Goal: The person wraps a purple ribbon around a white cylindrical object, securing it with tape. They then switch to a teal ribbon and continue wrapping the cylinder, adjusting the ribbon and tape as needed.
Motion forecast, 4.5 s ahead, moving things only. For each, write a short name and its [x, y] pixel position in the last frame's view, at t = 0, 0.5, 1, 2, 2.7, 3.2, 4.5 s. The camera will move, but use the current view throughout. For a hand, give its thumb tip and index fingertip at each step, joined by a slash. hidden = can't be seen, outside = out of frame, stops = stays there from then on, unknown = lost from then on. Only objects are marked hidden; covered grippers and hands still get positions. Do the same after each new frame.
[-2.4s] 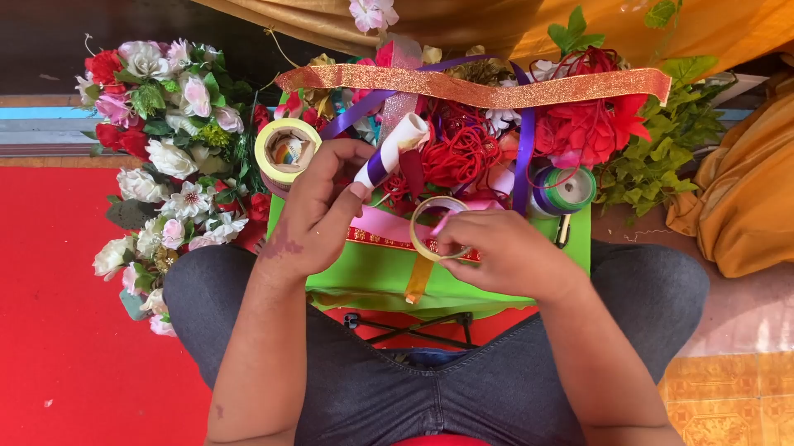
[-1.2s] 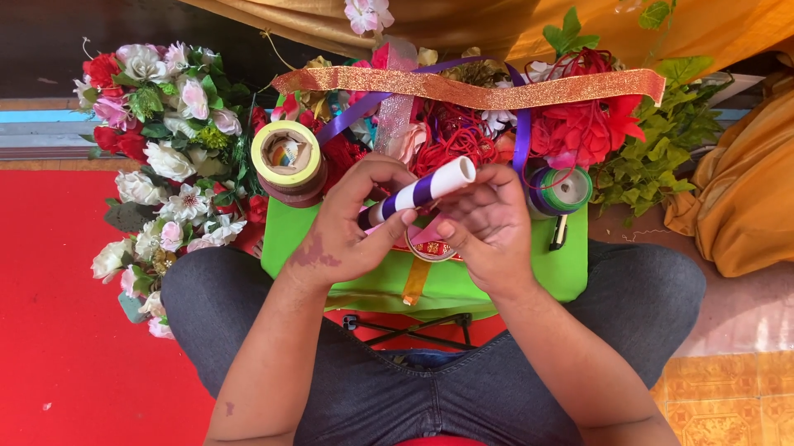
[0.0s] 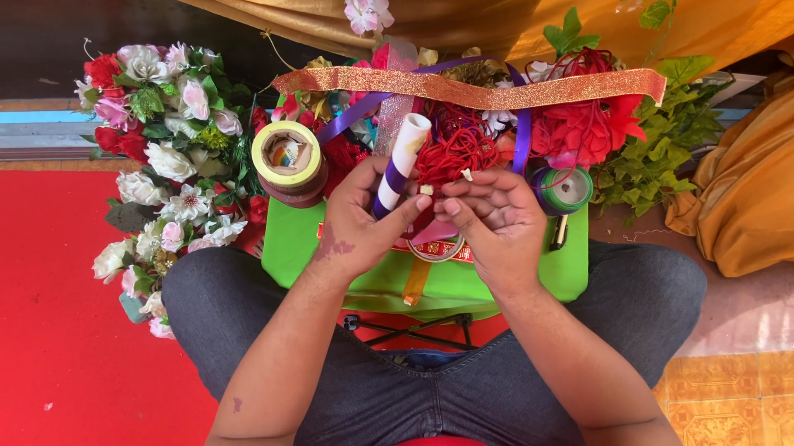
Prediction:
white tube wrapped in purple ribbon: [397, 173] [405, 183] [405, 182] [399, 191] [400, 197] [410, 197] [408, 220]
left hand: [421, 200]/[411, 175] [432, 204]/[419, 186] [433, 203]/[422, 183] [440, 213]/[439, 178] [437, 211]/[433, 187] [417, 189]/[432, 159] [444, 209]/[445, 187]
right hand: [447, 202]/[470, 177] [444, 206]/[478, 183] [448, 197]/[472, 179] [470, 209]/[464, 203] [447, 210]/[453, 203] [478, 199]/[480, 200] [469, 195]/[480, 196]

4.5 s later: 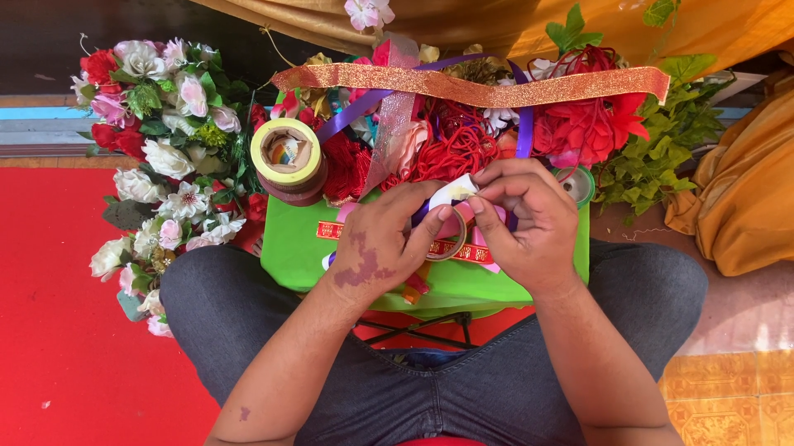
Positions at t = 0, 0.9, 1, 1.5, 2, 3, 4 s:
white tube wrapped in purple ribbon: [409, 219] [412, 220] [411, 221] [416, 221] [419, 216] [411, 218] [362, 215]
left hand: [445, 208]/[447, 186] [448, 212]/[450, 188] [450, 213]/[452, 189] [448, 220]/[460, 209] [447, 212]/[458, 208] [440, 209]/[450, 193] [439, 221]/[424, 206]
right hand: [471, 194]/[483, 195] [476, 195]/[484, 186] [478, 196]/[482, 190] [481, 201]/[478, 200] [482, 198]/[482, 177] [468, 203]/[473, 195] [454, 218]/[455, 218]

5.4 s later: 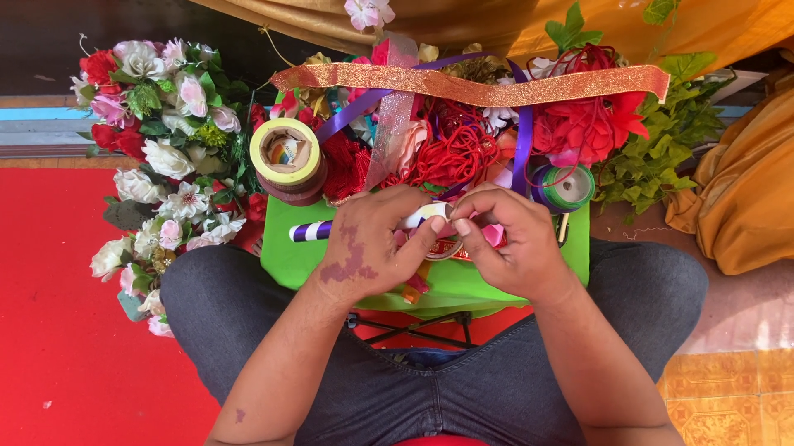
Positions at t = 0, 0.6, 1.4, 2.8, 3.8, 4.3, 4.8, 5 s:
white tube wrapped in purple ribbon: [372, 223] [370, 214] [378, 221] [381, 210] [397, 225] stops
left hand: [440, 222]/[431, 223] [445, 222]/[436, 204] [450, 237]/[454, 215] [447, 219]/[447, 190] [446, 216]/[455, 195] [443, 214]/[449, 206] [444, 204]/[456, 206] [426, 193]/[445, 210]
right hand: [460, 216]/[458, 216] [459, 217]/[462, 220] [456, 233]/[461, 243] [462, 216]/[470, 207] [460, 208]/[464, 209] [454, 213]/[459, 212] stops

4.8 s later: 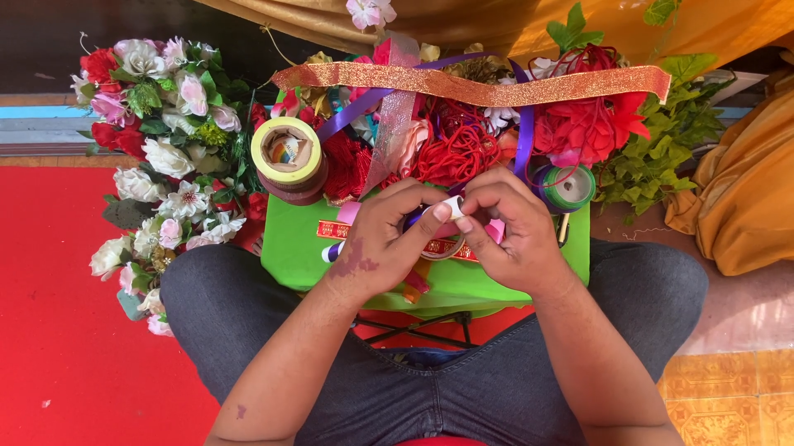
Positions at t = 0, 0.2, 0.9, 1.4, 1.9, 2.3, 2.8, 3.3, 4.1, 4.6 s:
white tube wrapped in purple ribbon: [399, 228] [400, 228] [407, 225] [415, 218] [422, 224] [404, 205] [398, 175] [415, 155] [415, 150] [406, 155]
left hand: [445, 204]/[457, 206] [427, 193]/[447, 210] [436, 199]/[452, 215] [443, 207]/[458, 209] [448, 216]/[463, 205] [389, 181]/[415, 155] [367, 175]/[380, 121] [412, 196]/[417, 166] [407, 185]/[421, 146] [410, 190]/[423, 161]
right hand: [456, 215]/[460, 212] [455, 217]/[458, 214] [459, 217]/[463, 213] [468, 205]/[469, 198] [472, 208]/[477, 204] [455, 214]/[457, 190] [435, 234]/[407, 231] [442, 225]/[414, 216] [438, 240]/[432, 190] [427, 254]/[437, 196]

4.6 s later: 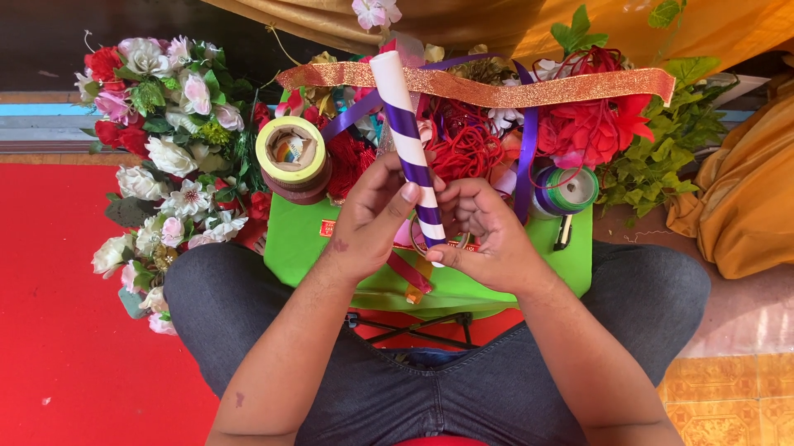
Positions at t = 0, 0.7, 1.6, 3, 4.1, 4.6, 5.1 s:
white tube wrapped in purple ribbon: [411, 155] [346, 135] [369, 145] [365, 145] [418, 196] [172, 142] [172, 140]
loose purple satin ribbon: [525, 78] [525, 78] [525, 78] [525, 78] [502, 133] [419, 185] [470, 143]
left hand: [414, 189]/[427, 160] [342, 168]/[364, 146] [362, 180]/[393, 157] [356, 176]/[391, 156] [446, 246]/[442, 204] [253, 157]/[226, 147] [244, 148]/[224, 142]
right hand: [431, 253]/[441, 195] [565, 166]/[574, 160] [498, 236]/[509, 208] [516, 235]/[502, 225] [443, 234]/[443, 230] [575, 215]/[570, 209] [720, 182]/[669, 208]

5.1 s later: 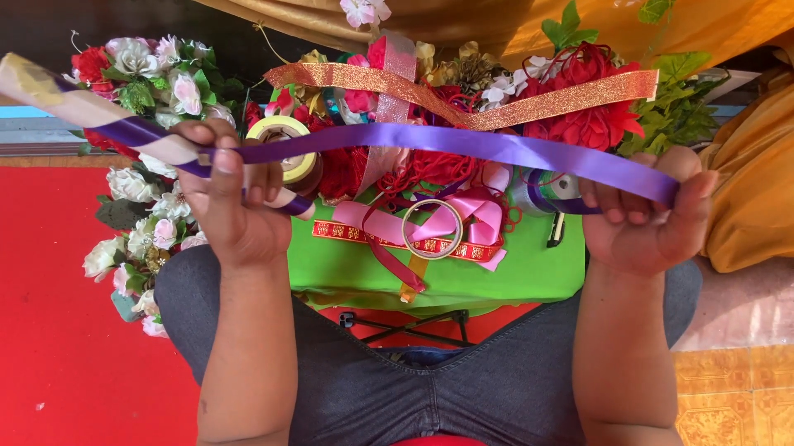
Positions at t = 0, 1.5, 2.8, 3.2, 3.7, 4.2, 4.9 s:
white tube wrapped in purple ribbon: [155, 142] [336, 155] [224, 137] [235, 135] [238, 135] [238, 133] [257, 133]
loose purple satin ribbon: [459, 141] [522, 193] [488, 225] [491, 225] [494, 231] [594, 154] [490, 155]
left hand: [229, 149]/[209, 144] [367, 191]/[381, 170] [254, 165]/[288, 147] [265, 162]/[296, 147] [266, 162]/[296, 145] [267, 159]/[295, 145] [284, 156]/[306, 142]
right hand: [708, 178]/[658, 204] [481, 181]/[518, 182] [440, 318]/[431, 314] [451, 300]/[447, 304] [466, 318]/[458, 310] [656, 68]/[669, 46] [474, 153]/[493, 111]

